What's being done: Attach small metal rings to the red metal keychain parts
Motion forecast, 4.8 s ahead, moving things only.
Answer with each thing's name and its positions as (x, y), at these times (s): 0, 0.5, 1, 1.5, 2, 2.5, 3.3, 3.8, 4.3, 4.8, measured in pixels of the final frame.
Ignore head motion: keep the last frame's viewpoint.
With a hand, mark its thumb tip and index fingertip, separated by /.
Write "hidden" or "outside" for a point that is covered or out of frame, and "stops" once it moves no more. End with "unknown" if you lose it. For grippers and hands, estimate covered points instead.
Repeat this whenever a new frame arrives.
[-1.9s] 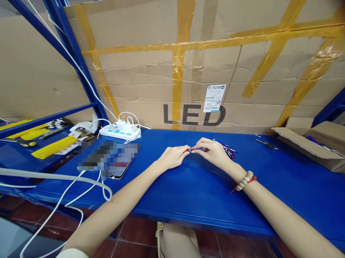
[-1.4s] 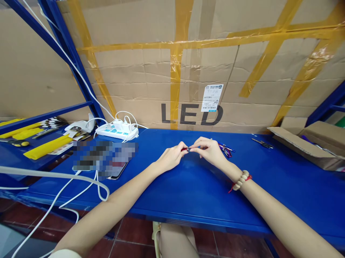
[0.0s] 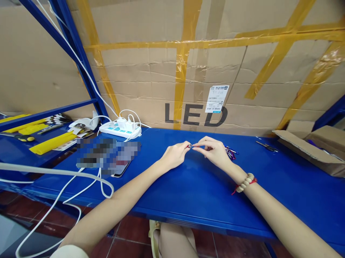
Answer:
red metal keychain part: (189, 146) (190, 151) (189, 152) (188, 152) (189, 151) (191, 150) (190, 153) (189, 151) (188, 147) (188, 146)
left hand: (189, 148)/(190, 148) (190, 153)/(191, 154) (190, 155)/(191, 153) (190, 155)/(190, 154) (190, 153)/(193, 152) (191, 152)/(193, 151) (191, 155)/(193, 157) (191, 152)/(195, 152) (189, 148)/(191, 147) (189, 148)/(190, 146)
right hand: (194, 148)/(192, 147) (195, 149)/(193, 150) (193, 151)/(193, 153) (192, 151)/(194, 153) (191, 152)/(192, 154) (192, 151)/(193, 152) (193, 154)/(196, 161) (191, 151)/(196, 160) (193, 148)/(193, 145) (194, 148)/(193, 146)

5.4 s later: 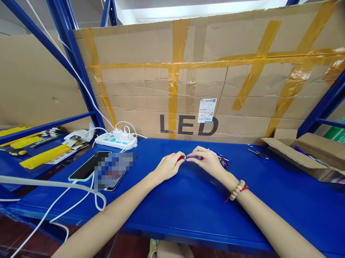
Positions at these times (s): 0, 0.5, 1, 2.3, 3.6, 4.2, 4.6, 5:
red metal keychain part: (182, 158) (183, 158) (183, 157) (176, 153) (186, 160) (187, 163) (186, 162) (186, 160)
left hand: (183, 159)/(185, 158) (184, 160)/(186, 160) (183, 160)/(184, 160) (179, 153)/(178, 151) (186, 162)/(188, 161) (188, 165)/(190, 167) (187, 163)/(191, 165) (187, 161)/(190, 161)
right hand: (188, 159)/(187, 158) (188, 159)/(187, 158) (187, 158)/(187, 156) (209, 141)/(207, 140) (190, 161)/(190, 160) (189, 163)/(191, 163) (189, 162)/(191, 163) (187, 160)/(190, 160)

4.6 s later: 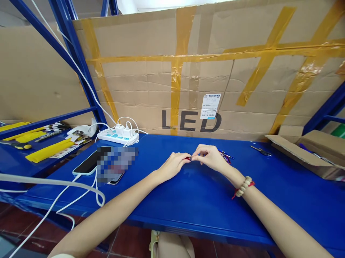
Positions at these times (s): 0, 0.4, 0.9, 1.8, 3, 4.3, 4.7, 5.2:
left hand: (189, 159)/(193, 161) (189, 157)/(192, 157) (188, 157)/(190, 155) (188, 155)/(191, 155) (191, 158)/(188, 155) (187, 160)/(188, 162) (187, 162)/(189, 163) (190, 161)/(191, 161)
right hand: (191, 158)/(193, 159) (189, 156)/(192, 156) (189, 155)/(191, 156) (190, 154)/(191, 153) (201, 155)/(202, 156) (190, 158)/(194, 167) (188, 161)/(194, 169) (189, 156)/(196, 164)

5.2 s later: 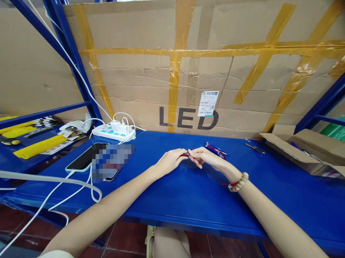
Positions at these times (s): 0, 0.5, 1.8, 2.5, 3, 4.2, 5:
left hand: (187, 157)/(189, 158) (187, 157)/(189, 160) (186, 153)/(188, 155) (185, 156)/(185, 158) (185, 156)/(185, 157) (185, 151)/(188, 151) (186, 155)/(188, 158)
right hand: (187, 152)/(193, 161) (187, 155)/(191, 163) (187, 151)/(188, 151) (187, 155)/(188, 156) (188, 154)/(189, 155) (190, 147)/(188, 144) (189, 152)/(189, 153)

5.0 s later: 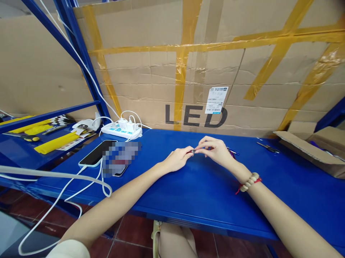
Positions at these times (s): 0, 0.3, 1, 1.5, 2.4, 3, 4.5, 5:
left hand: (192, 153)/(194, 156) (192, 155)/(195, 157) (191, 152)/(193, 152) (189, 149)/(192, 151) (189, 153)/(192, 152) (192, 154)/(194, 153) (189, 154)/(193, 152) (190, 150)/(192, 148)
right hand: (196, 150)/(195, 151) (194, 151)/(195, 153) (191, 150)/(193, 154) (193, 147)/(194, 146) (192, 151)/(194, 152) (194, 150)/(196, 152) (192, 152)/(195, 161) (194, 147)/(195, 151)

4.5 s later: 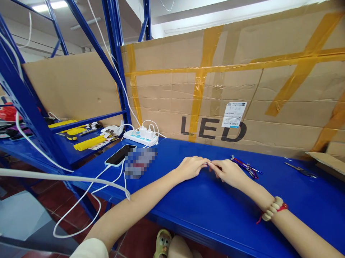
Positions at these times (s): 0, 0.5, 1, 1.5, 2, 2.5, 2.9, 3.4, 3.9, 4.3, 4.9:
red metal keychain part: (208, 164) (206, 159) (204, 158) (205, 160) (206, 161) (205, 161) (205, 162) (206, 162) stops
right hand: (209, 163)/(212, 173) (211, 158)/(212, 162) (211, 160)/(209, 158) (211, 160)/(209, 159) (213, 160)/(209, 160) (212, 160)/(210, 161) (212, 160)/(209, 162) (212, 161)/(212, 165) (211, 162)/(212, 164) (211, 162)/(212, 164) (212, 160)/(215, 163)

